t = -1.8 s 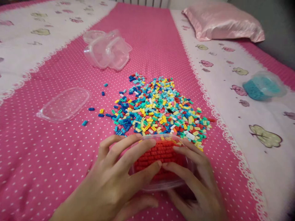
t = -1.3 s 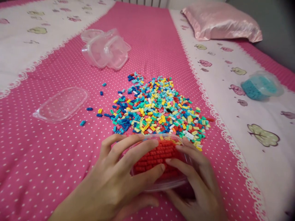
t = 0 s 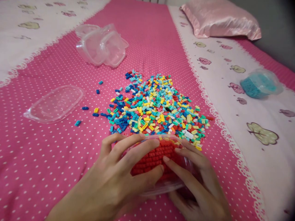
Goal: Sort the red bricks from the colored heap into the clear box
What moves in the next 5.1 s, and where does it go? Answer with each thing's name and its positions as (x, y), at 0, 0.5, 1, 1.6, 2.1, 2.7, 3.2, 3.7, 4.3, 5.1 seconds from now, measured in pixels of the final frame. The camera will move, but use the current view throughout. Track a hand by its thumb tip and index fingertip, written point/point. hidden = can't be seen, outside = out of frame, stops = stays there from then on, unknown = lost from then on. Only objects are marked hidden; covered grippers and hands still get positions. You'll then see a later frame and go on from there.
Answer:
clear box of red bricks: (159, 164) (159, 164) (158, 164) (159, 163) (164, 163) (169, 162) stops
left hand: (150, 179)/(162, 170) (152, 174)/(162, 172) (155, 174)/(164, 166) (155, 171)/(165, 168) (166, 167)/(163, 162) (168, 162)/(166, 164) (169, 160)/(163, 165) (163, 159)/(163, 164) (161, 162)/(163, 166) (164, 159)/(162, 167)
right hand: (175, 176)/(166, 160) (176, 175)/(166, 160) (176, 176)/(166, 161) (178, 175)/(166, 160) (176, 176)/(169, 161) (180, 174)/(172, 164) (180, 172)/(170, 162) (180, 178)/(174, 159) (191, 161)/(178, 160) (200, 171)/(185, 166)

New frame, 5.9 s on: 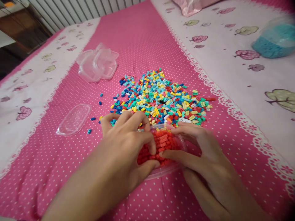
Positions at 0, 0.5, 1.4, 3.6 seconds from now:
clear box of red bricks: (159, 151) (153, 151) (152, 153) (143, 156)
small red brick: (211, 99) (211, 99) (211, 99) (202, 96)
left hand: (155, 154)/(150, 154) (138, 169)/(146, 162) (147, 180)/(127, 141) (134, 167)/(129, 146)
right hand: (184, 160)/(166, 161) (182, 167)/(163, 163) (190, 164)/(179, 147) (207, 98)/(196, 97)

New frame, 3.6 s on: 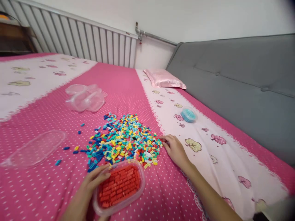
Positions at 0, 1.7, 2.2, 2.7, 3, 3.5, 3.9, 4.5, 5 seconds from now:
clear box of red bricks: (119, 187) hidden (125, 195) stops
small red brick: (162, 139) hidden (129, 186) hidden hidden hidden hidden hidden hidden
left hand: (107, 201)/(110, 175) outside/(105, 189) outside/(116, 185) outside/(127, 206) outside/(125, 205) outside/(126, 206) outside/(126, 205) outside/(125, 206) outside/(124, 207)

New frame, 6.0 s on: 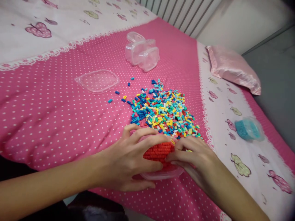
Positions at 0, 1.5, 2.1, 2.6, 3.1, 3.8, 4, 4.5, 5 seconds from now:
clear box of red bricks: (160, 157) (160, 157) (160, 155) (155, 157) (148, 157) (149, 157) (150, 159) (156, 158) (157, 158)
small red brick: hidden hidden hidden hidden hidden (158, 92) (178, 114) (180, 151) (171, 159)
left hand: (154, 178)/(165, 168) (146, 170)/(156, 147) (145, 180)/(152, 143) (138, 166)/(148, 142) (125, 165)/(141, 145) (126, 165)/(143, 144) (130, 167)/(146, 146) (146, 184)/(160, 164) (152, 204)/(163, 171)
right hand: (172, 156)/(167, 162) (201, 155)/(192, 144) (202, 159)/(197, 149) (203, 148)/(199, 138) (145, 93)/(147, 89) (156, 94)/(156, 92) (175, 113)/(172, 111) (182, 151)/(179, 152) (174, 159)/(172, 166)

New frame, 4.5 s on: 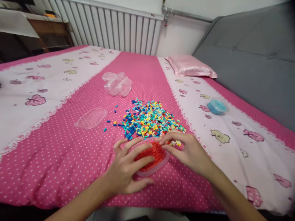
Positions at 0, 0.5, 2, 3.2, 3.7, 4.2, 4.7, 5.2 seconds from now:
small red brick: (161, 145) (161, 154) hidden hidden hidden hidden hidden hidden
left hand: (150, 179)/(154, 160) (156, 188)/(158, 163) (155, 180)/(157, 165) (153, 178)/(157, 164) (152, 176)/(157, 163) (151, 186)/(155, 161) (152, 187)/(156, 158) (145, 177)/(135, 144)
right hand: (163, 144)/(160, 146) (163, 152)/(162, 157) (165, 152)/(163, 159) (165, 151)/(163, 153) (190, 148)/(194, 151) (188, 142)/(189, 148) (186, 142)/(187, 149) (182, 141)/(180, 133)

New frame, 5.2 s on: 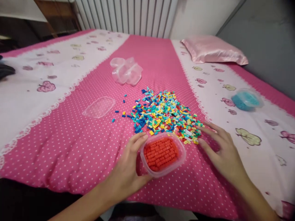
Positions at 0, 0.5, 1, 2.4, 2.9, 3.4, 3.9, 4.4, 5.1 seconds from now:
clear box of red bricks: (163, 155) (156, 156) (157, 152) (160, 156) (161, 156) (160, 157) stops
left hand: (155, 174)/(146, 139) (145, 165)/(144, 139) (143, 158)/(146, 136) (140, 168)/(150, 144) (141, 168)/(150, 145) (142, 167)/(151, 144) (143, 170)/(150, 145) (144, 170)/(150, 147) (146, 171)/(152, 147)
right hand: (199, 138)/(196, 128) (203, 132)/(204, 120) (206, 122)/(201, 114) (200, 128)/(195, 126) (199, 127)/(198, 129) (198, 127)/(196, 129) (197, 109)/(190, 109) (168, 102)/(169, 97) (176, 111)/(173, 109)

